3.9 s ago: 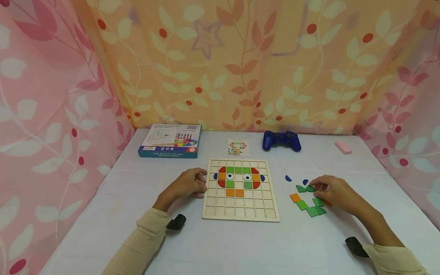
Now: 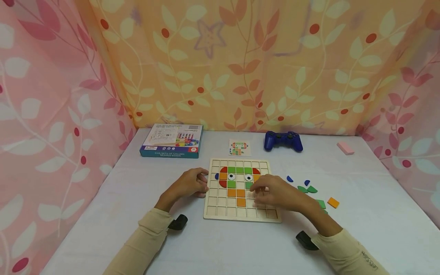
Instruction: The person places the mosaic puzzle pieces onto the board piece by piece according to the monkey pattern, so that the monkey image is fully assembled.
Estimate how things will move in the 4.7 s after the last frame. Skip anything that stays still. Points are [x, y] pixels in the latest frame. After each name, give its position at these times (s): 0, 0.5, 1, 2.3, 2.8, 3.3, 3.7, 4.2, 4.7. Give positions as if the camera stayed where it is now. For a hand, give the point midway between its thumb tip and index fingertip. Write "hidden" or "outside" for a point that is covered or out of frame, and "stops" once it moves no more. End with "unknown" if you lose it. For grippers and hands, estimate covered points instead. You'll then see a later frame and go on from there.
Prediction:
orange square tile: [333, 202] hidden hidden [338, 206] [324, 203] [293, 198] [272, 200] [249, 205] [242, 209]
right hand: [252, 198] [287, 191] [314, 198] [336, 207] [321, 205] [289, 202] [268, 203] [246, 209] [238, 213]

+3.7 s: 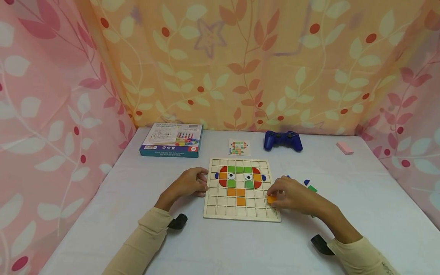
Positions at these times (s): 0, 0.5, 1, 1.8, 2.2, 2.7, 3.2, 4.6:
orange square tile: [272, 199] [249, 204] [242, 209] stops
green square tile: [320, 203] [320, 203] [320, 203] [320, 203] [320, 203] [320, 203] [320, 203] [292, 193]
right hand: [268, 202] [246, 208] [238, 212] [246, 204] [265, 190] [294, 192] [318, 201] [290, 196]

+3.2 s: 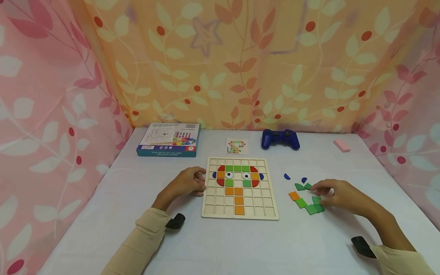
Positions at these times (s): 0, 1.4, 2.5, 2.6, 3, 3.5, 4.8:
green square tile: [317, 200] [289, 191] [237, 195] [234, 196] [230, 199] stops
right hand: [316, 199] [287, 195] [235, 198] [232, 200] [227, 202] [226, 202] [296, 202]

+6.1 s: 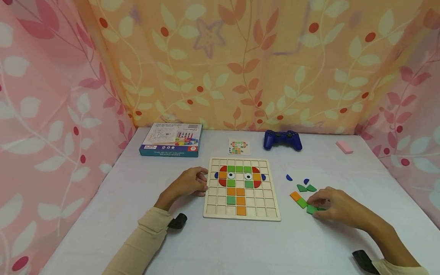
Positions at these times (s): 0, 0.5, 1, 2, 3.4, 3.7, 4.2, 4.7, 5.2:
green square tile: [311, 209] [293, 203] [264, 201] [232, 207] stops
right hand: [309, 212] [290, 206] [262, 204] [229, 210] [238, 200] [251, 188] [282, 177] [298, 185] [298, 188]

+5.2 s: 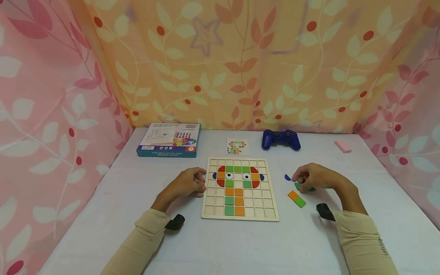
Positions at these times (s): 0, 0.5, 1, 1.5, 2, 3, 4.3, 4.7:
green quarter-circle tile: [298, 186] [297, 185] [288, 181] [267, 184] [252, 195] [248, 201] stops
right hand: [297, 188] [296, 188] [286, 183] [266, 186] [251, 198] [246, 202] [293, 200] [300, 205]

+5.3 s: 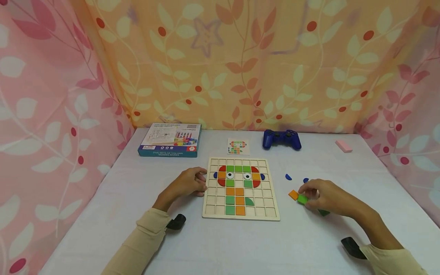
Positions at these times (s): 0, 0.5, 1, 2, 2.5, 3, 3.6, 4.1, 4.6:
lime green square tile: [302, 199] [283, 193] [259, 192] [224, 198] [221, 200] stops
right hand: [302, 203] [282, 195] [258, 193] [222, 201] [218, 202] [225, 197] [264, 190] [295, 190] [306, 191]

